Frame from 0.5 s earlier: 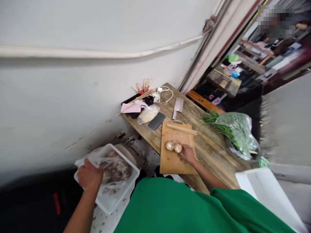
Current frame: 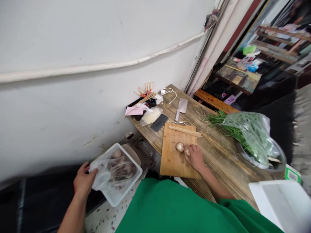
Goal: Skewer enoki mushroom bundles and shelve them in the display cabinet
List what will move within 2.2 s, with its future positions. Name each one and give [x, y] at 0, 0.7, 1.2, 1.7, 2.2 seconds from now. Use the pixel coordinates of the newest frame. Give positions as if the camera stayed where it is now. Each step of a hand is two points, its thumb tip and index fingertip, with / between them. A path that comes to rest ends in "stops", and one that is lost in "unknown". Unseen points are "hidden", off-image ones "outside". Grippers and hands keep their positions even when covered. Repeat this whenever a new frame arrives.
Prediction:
translucent plastic bag of mushrooms: [113, 173] [108, 185] [93, 186] [85, 194] [93, 188]
round brown mushroom: [187, 151] [181, 161] hidden hidden hidden
right hand: [186, 155]/[186, 147] [102, 180]/[102, 177] [97, 152]/[102, 150] unknown

